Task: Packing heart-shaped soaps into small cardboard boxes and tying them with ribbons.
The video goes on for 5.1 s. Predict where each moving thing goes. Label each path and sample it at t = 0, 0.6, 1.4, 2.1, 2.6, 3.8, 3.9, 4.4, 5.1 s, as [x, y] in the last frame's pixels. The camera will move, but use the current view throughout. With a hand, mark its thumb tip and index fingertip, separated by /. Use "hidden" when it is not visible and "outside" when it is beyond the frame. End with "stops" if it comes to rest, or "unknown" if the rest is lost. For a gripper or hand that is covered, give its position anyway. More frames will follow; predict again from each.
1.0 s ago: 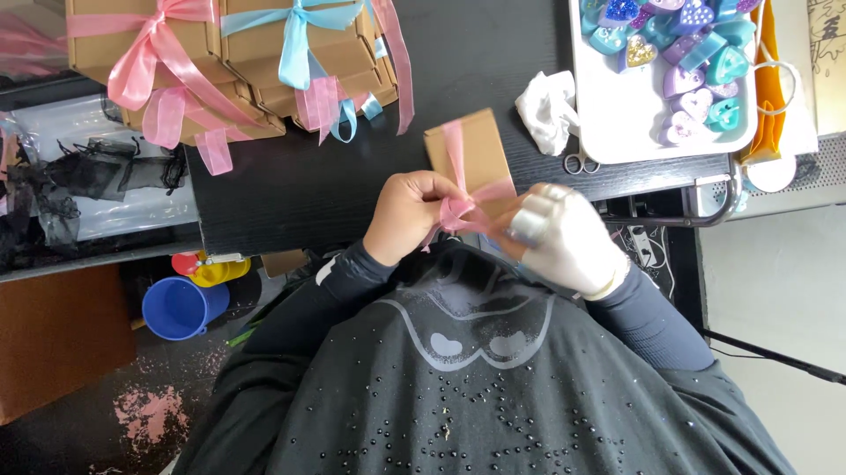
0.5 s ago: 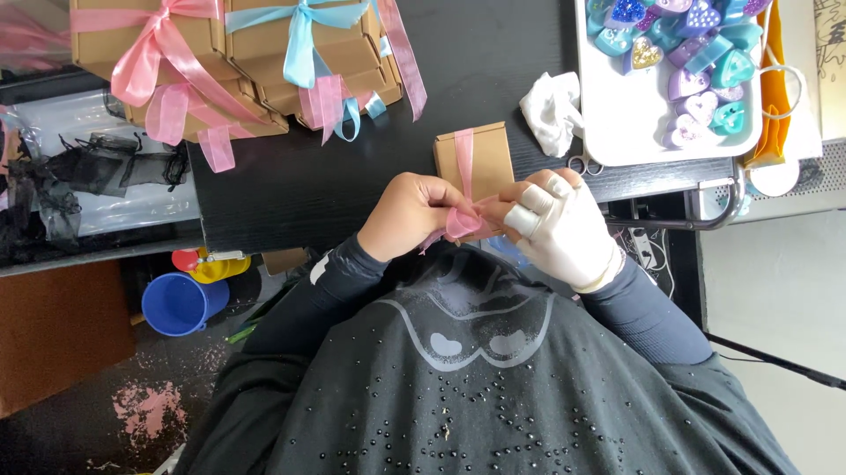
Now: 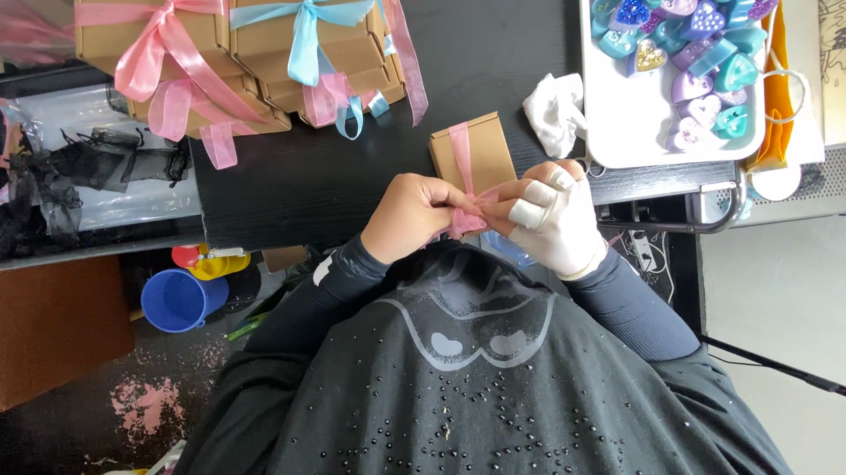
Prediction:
left hand: [474, 217]/[475, 214] [470, 214]/[472, 206] [454, 210]/[461, 187] [457, 208]/[467, 175] [461, 204]/[475, 180] [453, 197]/[433, 165] [450, 196]/[425, 170] [415, 202]/[399, 194] [418, 207]/[403, 204]
right hand: [481, 214]/[488, 210] [479, 242]/[489, 215] [492, 218]/[501, 207] [482, 229]/[500, 222] [482, 236]/[492, 225] [495, 217]/[510, 209] [501, 200]/[513, 195] [535, 189]/[536, 185] [534, 180]/[538, 178]

